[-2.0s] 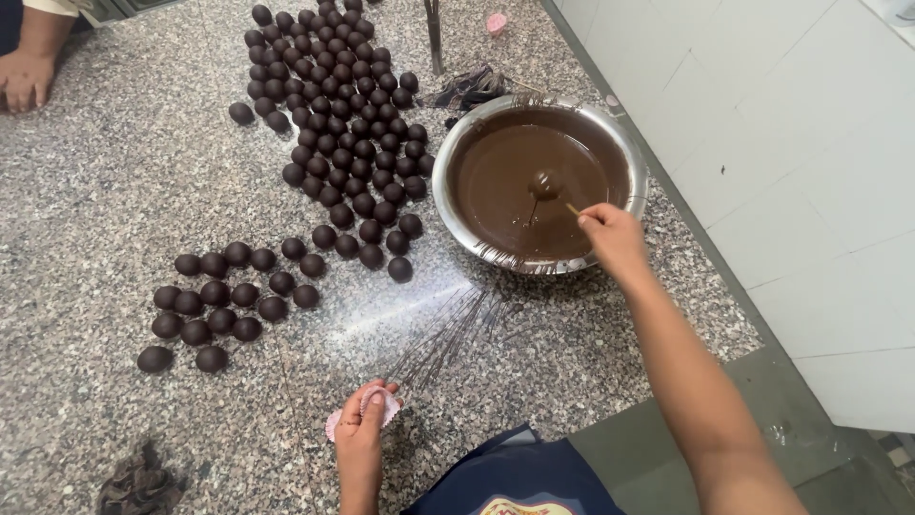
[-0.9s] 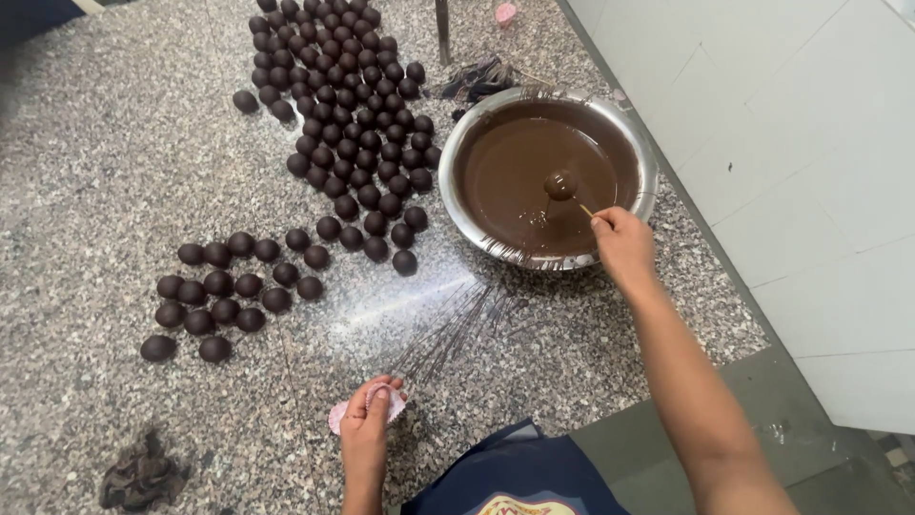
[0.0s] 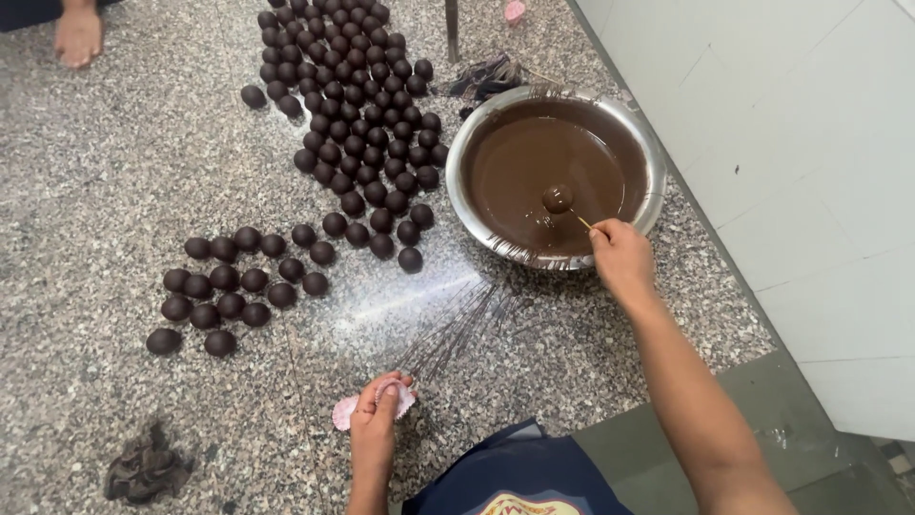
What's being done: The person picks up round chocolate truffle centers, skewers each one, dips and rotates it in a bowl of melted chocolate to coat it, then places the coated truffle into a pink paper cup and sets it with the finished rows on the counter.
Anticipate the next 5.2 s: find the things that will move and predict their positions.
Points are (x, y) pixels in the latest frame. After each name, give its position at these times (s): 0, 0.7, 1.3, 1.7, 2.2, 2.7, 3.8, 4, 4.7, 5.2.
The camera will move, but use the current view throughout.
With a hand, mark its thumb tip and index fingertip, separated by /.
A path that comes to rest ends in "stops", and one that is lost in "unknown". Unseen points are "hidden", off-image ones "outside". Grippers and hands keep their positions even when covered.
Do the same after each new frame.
thin wooden skewer: (583, 222) (575, 226) (569, 228) (568, 230) (565, 237) (513, 318) (445, 361) (423, 369) (272, 398) (28, 500)
round chocolate truffle: (558, 199) (548, 208) (541, 210) (540, 212) (534, 215) (475, 297) (405, 354) (382, 367) (224, 412) outside
pink paper cup: (396, 398) (407, 391) (420, 381) (432, 377) (441, 365) (449, 337) (406, 360) (381, 372) (228, 415) outside
left hand: (390, 385)/(397, 373) (396, 386)/(401, 366) (410, 379)/(416, 358) (419, 371)/(430, 357) (424, 352)/(441, 345) (415, 324)/(450, 320) (368, 347)/(404, 335) (340, 363)/(378, 350) (159, 457)/(209, 411) outside/(42, 514)
right hand: (594, 228)/(595, 228) (588, 233)/(590, 231) (582, 236)/(584, 234) (581, 238)/(584, 236) (577, 246)/(579, 242) (530, 324)/(528, 317) (460, 365)/(461, 359) (439, 375)/(441, 369) (287, 400)/(288, 397) (43, 491)/(49, 486)

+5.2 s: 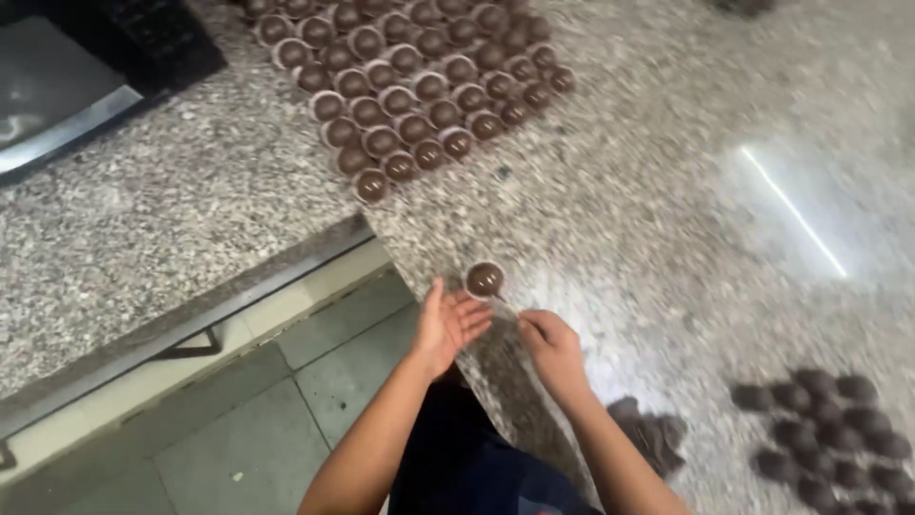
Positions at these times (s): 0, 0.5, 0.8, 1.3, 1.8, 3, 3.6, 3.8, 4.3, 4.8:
thin wooden skewer: (509, 308) (431, 229) (422, 227) (425, 228) (434, 231) (439, 237) (431, 230) (450, 248) (585, 322) outside
round chocolate truffle: (485, 279) (401, 200) (391, 200) (395, 198) (407, 200) (407, 200) (399, 196) stops
pink paper cup: (483, 283) (400, 202) (391, 202) (395, 200) (406, 202) (407, 202) (399, 198) stops
left hand: (436, 276)/(476, 289) (370, 212)/(421, 221) (366, 208)/(416, 215) (365, 207)/(417, 211) (375, 209)/(426, 214) (375, 214)/(425, 215) (366, 210)/(419, 209) (366, 207)/(421, 206) (469, 259)/(497, 270) (619, 470)/(659, 459)
right hand: (522, 325)/(520, 318) (441, 239)/(436, 233) (433, 238)/(431, 231) (438, 241)/(437, 237) (446, 248)/(451, 247) (445, 255)/(450, 249) (445, 255)/(451, 247) (463, 273)/(469, 266) (586, 358)/(588, 357) outside

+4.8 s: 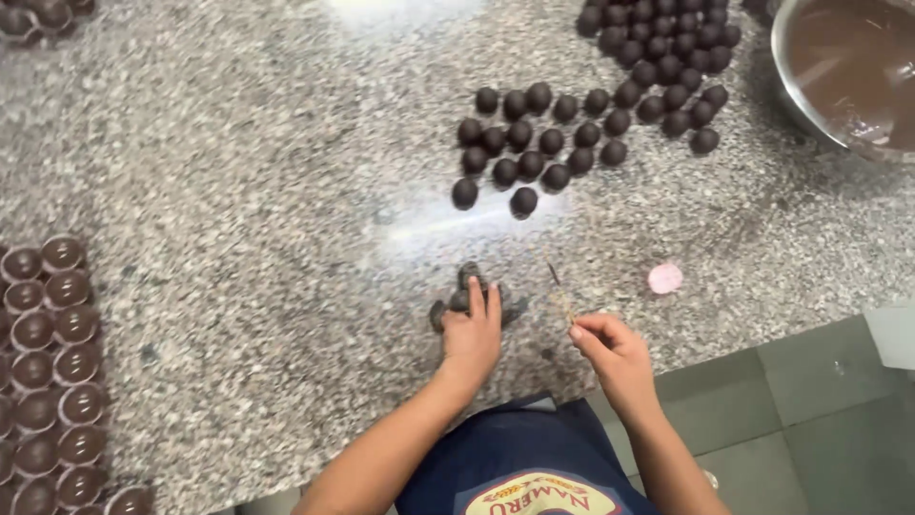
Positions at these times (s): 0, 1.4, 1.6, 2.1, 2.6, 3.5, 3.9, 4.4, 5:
thin wooden skewer: (562, 296) (566, 240) (555, 240) (538, 236) (601, 246) (863, 170) (881, 104) (849, 111) (866, 111)
round chocolate truffle: (523, 202) (523, 202) (515, 219) (515, 220) (577, 227) (853, 135) (868, 83) (839, 96) (841, 98)
pink paper cup: (665, 278) (665, 278) (665, 278) (665, 278) (665, 278) (664, 281) (661, 277) (651, 268) (637, 265)
crumpled dark rag: (472, 303) (464, 325) stops
left hand: (489, 326)/(488, 287) (516, 242)/(490, 211) (518, 242)/(494, 209) (516, 244)/(499, 208) (537, 248)/(530, 223) (641, 277)/(627, 276) (631, 278)/(618, 277) (620, 273)/(607, 268) (610, 276)/(592, 266)
right hand: (576, 334)/(573, 326) (585, 250)/(580, 246) (575, 247)/(571, 244) (555, 241)/(550, 238) (621, 262)/(613, 258) (877, 188)/(868, 185) (897, 113)/(892, 111) (872, 120)/(868, 118) (885, 112)/(875, 112)

